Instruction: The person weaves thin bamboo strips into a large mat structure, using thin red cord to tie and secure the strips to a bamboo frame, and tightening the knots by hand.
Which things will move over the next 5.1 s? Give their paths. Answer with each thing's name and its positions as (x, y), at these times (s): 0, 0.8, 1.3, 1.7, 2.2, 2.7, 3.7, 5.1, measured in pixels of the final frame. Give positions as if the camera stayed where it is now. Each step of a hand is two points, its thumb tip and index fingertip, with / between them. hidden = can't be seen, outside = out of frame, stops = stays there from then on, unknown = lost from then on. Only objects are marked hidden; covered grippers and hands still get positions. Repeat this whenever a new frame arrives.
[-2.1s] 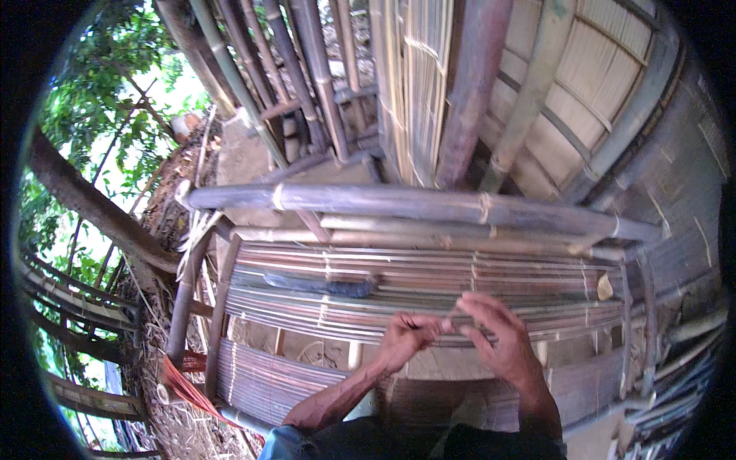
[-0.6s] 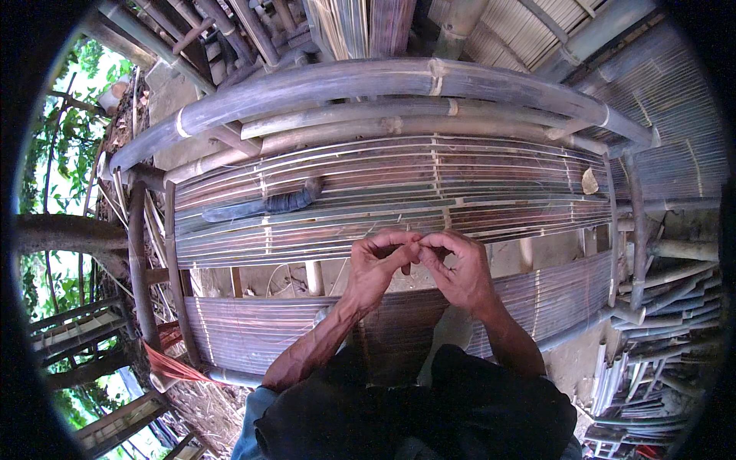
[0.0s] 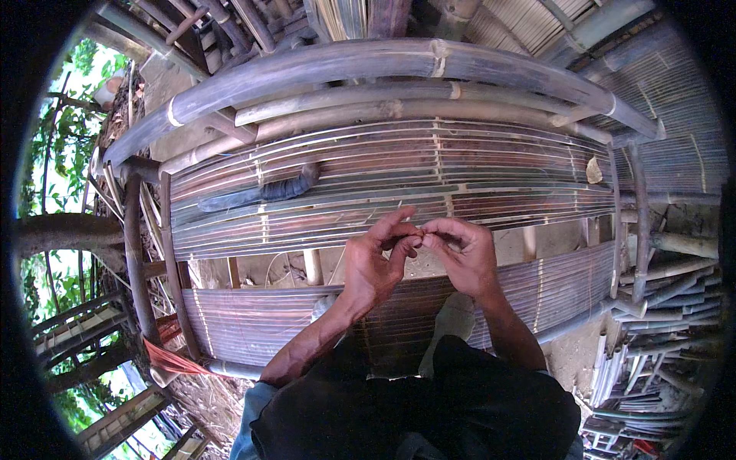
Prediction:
thin pale binding strip: (419, 233) (409, 237) (418, 234) (432, 255) (417, 264) (446, 223) (432, 224) (416, 227)
left hand: (418, 238)/(413, 208) (407, 237)/(406, 217) (416, 247)/(413, 245) (353, 234)/(372, 289) (385, 268)/(375, 266) (442, 228)/(450, 212) (417, 223)/(423, 219) (414, 228)/(403, 201)
right hand: (428, 238)/(427, 229) (425, 244)/(419, 233) (432, 234)/(429, 229) (446, 260)/(448, 256) (430, 284)/(443, 274) (454, 222)/(462, 218) (447, 226)/(471, 219) (432, 234)/(426, 222)

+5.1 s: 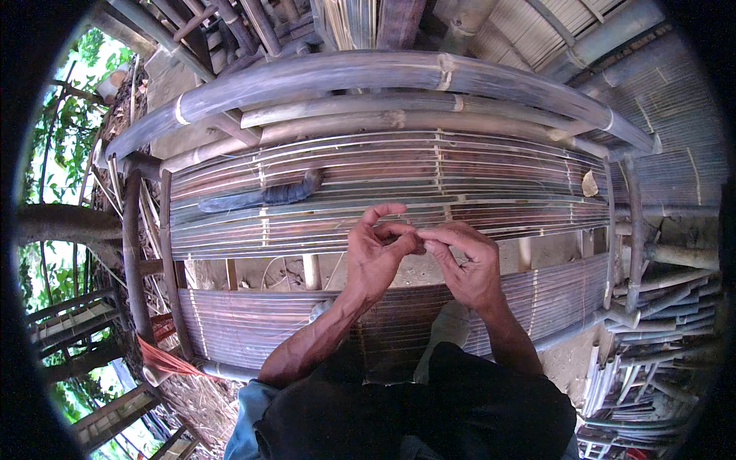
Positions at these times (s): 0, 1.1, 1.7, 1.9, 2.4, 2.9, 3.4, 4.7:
thin pale binding strip: (417, 235) (391, 242) (326, 257) (358, 241) (336, 256) (357, 298) (359, 297) hidden
left hand: (415, 236)/(405, 210) (364, 217)/(369, 262) (306, 298)/(306, 258) (318, 237)/(316, 221) (302, 222)/(295, 219) (369, 302)/(350, 303) (360, 306)/(355, 308) (227, 377)/(225, 377)
right hand: (432, 242)/(427, 230) (438, 254)/(432, 249) (528, 288)/(542, 253) (654, 289)/(660, 269) (627, 432)/(630, 433) (455, 273)/(459, 270) (431, 267)/(432, 260) (398, 250)/(398, 243)

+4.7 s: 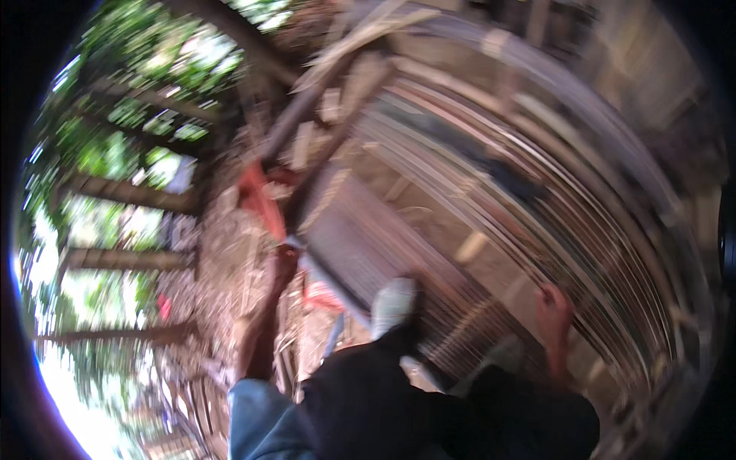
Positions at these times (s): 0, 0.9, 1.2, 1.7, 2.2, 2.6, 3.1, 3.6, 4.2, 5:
long dark bamboo slat: hidden (530, 285) (506, 312) (501, 311) (510, 320) (538, 336) (538, 336) (538, 336) (553, 354) (603, 414)
left hand: (298, 258)/(295, 256) (481, 240)/(489, 234) (461, 262)/(469, 259) (475, 272)/(473, 270) (475, 275)/(470, 275) (486, 266)/(493, 260) (590, 264)/(598, 269) (594, 350)/(602, 350) (573, 374)/(570, 369) (559, 450)/(583, 431)
right hand: (542, 294)/(545, 289) (551, 316)/(557, 308) (531, 337)/(541, 331) (521, 327)/(528, 332) (543, 340)/(555, 339) (573, 407)/(587, 401) (557, 396)/(572, 395) (589, 425)/(593, 430) (585, 430)/(592, 434) (592, 431)/(586, 429)

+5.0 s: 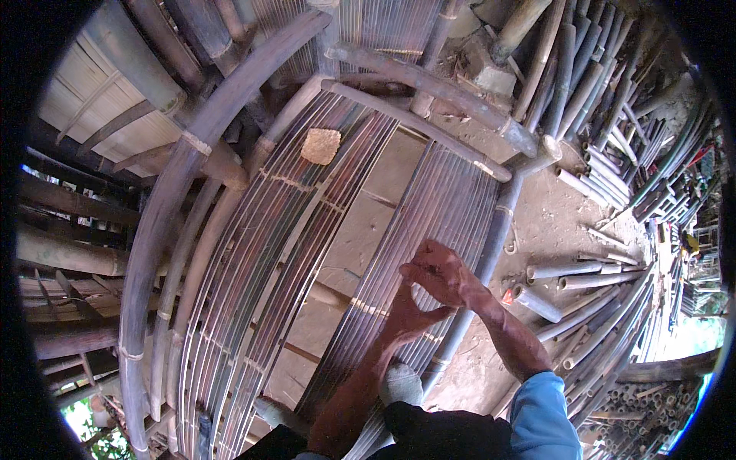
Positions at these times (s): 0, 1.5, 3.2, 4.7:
thin red cord: (414, 262) (398, 198) (396, 226) (430, 259)
left hand: (448, 309)/(422, 266) (389, 206)/(380, 197) (191, 147)/(214, 137) (243, 221)/(272, 222)
right hand: (411, 268)/(414, 271) (413, 192)/(409, 193) (511, 279)/(518, 267) (403, 299)/(406, 292)

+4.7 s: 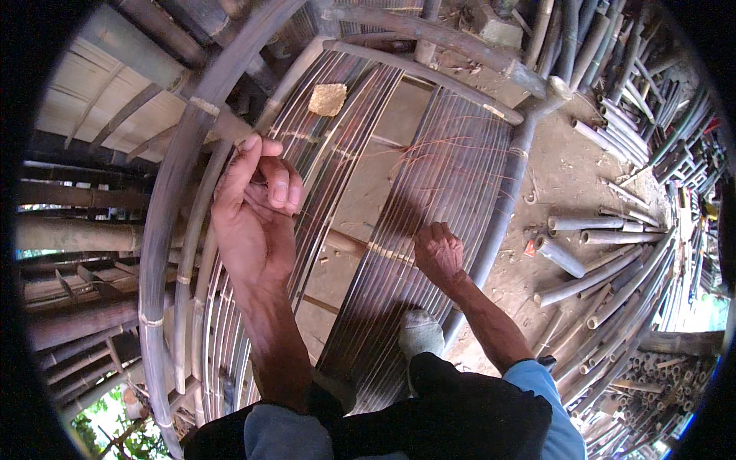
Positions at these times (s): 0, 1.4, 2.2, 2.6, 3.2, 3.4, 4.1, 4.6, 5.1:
thin red cord: (425, 155) (415, 158) (419, 145) (443, 159) (443, 179) stops
thin red cord: hidden hidden hidden hidden (361, 316) (364, 316) (318, 342) (324, 329) (341, 301)
left hand: (244, 145)/(271, 142) (399, 159)/(408, 160) (409, 176)/(407, 171) (412, 177)/(409, 175) (313, 283)/(308, 272) (257, 357)/(250, 345) (371, 351)/(372, 322) (300, 374)/(301, 372) (336, 306)/(340, 302)
right hand: (421, 245)/(424, 237) (430, 170)/(437, 169) (439, 120)/(439, 133) (493, 143)/(483, 150) (367, 315)/(363, 303) (374, 319)/(371, 310) (306, 337)/(304, 334) (340, 278)/(334, 268) (343, 292)/(341, 291)

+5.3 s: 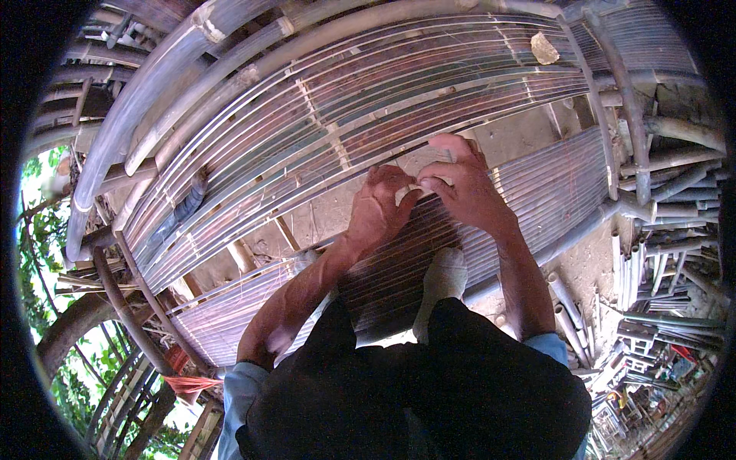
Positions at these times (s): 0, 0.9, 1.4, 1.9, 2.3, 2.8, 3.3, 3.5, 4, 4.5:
thin red cord: (416, 187) (401, 219) (412, 227) (408, 220) (407, 217) (404, 243) (407, 274) (415, 272) (416, 220) (416, 220)
left hand: (410, 188)/(407, 181) (198, 118)/(213, 133) (314, 176)/(325, 190) (370, 279)/(375, 281) (387, 262)/(371, 236) (385, 336)/(378, 334) (411, 357)/(399, 350) (415, 360)/(395, 350) (273, 264)/(268, 263) (289, 246)/(273, 243)
right hand: (431, 179)/(428, 174) (631, 322)/(632, 312) (588, 363)/(594, 352) (431, 182)/(431, 166) (400, 181)/(400, 179) (404, 193)/(420, 199) (399, 281)/(407, 257) (398, 294)/(418, 277) (539, 268)/(546, 263) (347, 229)/(349, 213)

